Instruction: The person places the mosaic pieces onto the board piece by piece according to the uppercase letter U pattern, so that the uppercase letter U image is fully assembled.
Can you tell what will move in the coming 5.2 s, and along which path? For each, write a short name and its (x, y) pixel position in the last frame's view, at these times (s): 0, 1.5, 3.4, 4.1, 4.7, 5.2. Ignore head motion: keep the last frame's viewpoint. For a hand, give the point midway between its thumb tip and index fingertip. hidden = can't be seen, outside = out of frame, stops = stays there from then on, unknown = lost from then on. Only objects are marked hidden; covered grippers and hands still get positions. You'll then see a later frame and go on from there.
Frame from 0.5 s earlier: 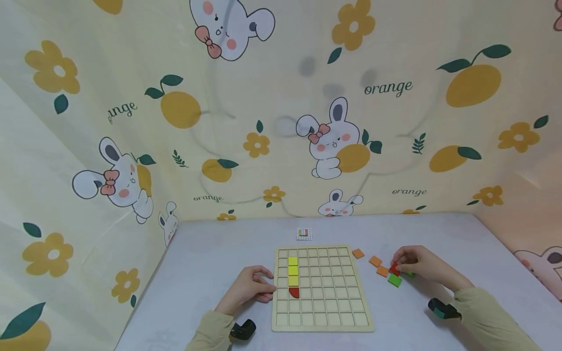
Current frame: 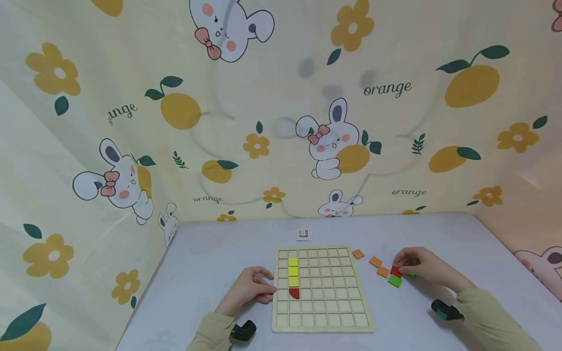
green square tile: (411, 275) (410, 268) (305, 292) stops
right hand: (400, 268) (413, 268) (310, 287) (310, 289) (336, 276) (381, 273)

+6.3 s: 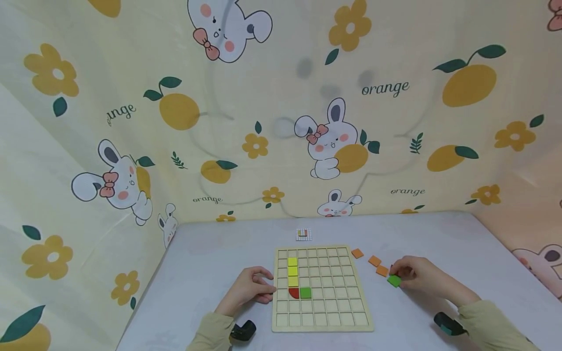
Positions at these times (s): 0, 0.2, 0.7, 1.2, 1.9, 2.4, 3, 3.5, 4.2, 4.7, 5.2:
green square tile: (394, 281) (394, 281) (395, 282) (395, 281) (362, 266) (329, 277) (318, 289) stops
right hand: (399, 281) (399, 281) (399, 281) (399, 279) (369, 263) (336, 274) (324, 284) (322, 286) (324, 286) (352, 267) (389, 264)

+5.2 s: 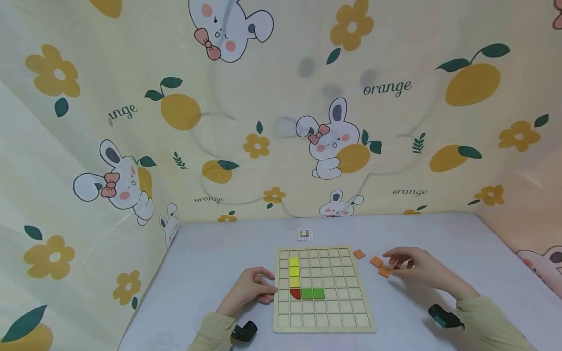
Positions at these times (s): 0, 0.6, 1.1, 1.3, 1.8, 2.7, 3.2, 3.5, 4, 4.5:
red quarter-circle tile: hidden (398, 270) (396, 271) (395, 271) (397, 273) (349, 277) (330, 290) stops
right hand: (391, 264) (401, 271) (400, 271) (399, 271) (399, 272) (354, 272) (335, 284) stops

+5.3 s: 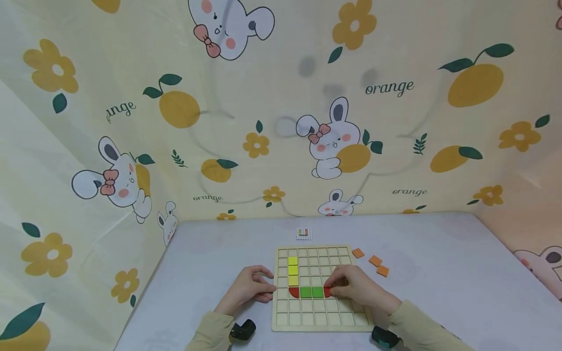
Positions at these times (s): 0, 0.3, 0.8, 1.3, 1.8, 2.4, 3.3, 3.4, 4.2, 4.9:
orange square tile: (382, 271) (382, 271) (382, 271) (382, 271) (382, 271) (381, 274) (344, 263) (341, 265) (327, 280) (327, 281)
right hand: (331, 287) (339, 276) (379, 255) (390, 266) (389, 271) (386, 271) (348, 259) (346, 261) (332, 275) (332, 276)

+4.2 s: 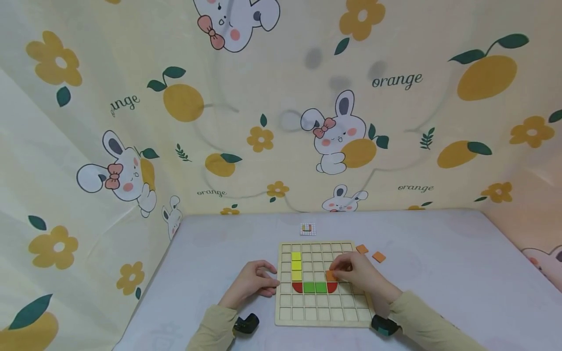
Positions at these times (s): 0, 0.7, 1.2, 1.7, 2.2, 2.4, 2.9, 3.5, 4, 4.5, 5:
orange square tile: (378, 256) (378, 256) (378, 256) (378, 256) (378, 256) (378, 257) (379, 258) (381, 259) (381, 257) (352, 255) (332, 262)
right hand: (336, 271) (336, 272) (343, 266) (369, 251) (383, 253) (383, 254) (383, 259) (385, 259) (385, 254) (357, 251) (337, 257)

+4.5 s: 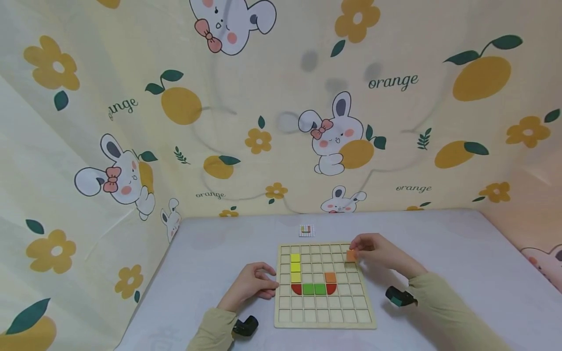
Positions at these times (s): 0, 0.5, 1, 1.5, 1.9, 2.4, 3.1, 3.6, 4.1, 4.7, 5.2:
orange square tile: (351, 255) (331, 263) (328, 265) stops
orange square tile: (361, 249) (361, 249) (361, 249) (361, 249) (361, 249) (361, 249) (361, 249) (361, 251) (361, 252) (363, 252) (346, 246)
right hand: (356, 251) (336, 258) (333, 261) (333, 263) (333, 263) (341, 256) (367, 244) (367, 249) (367, 251) (370, 249) (352, 242)

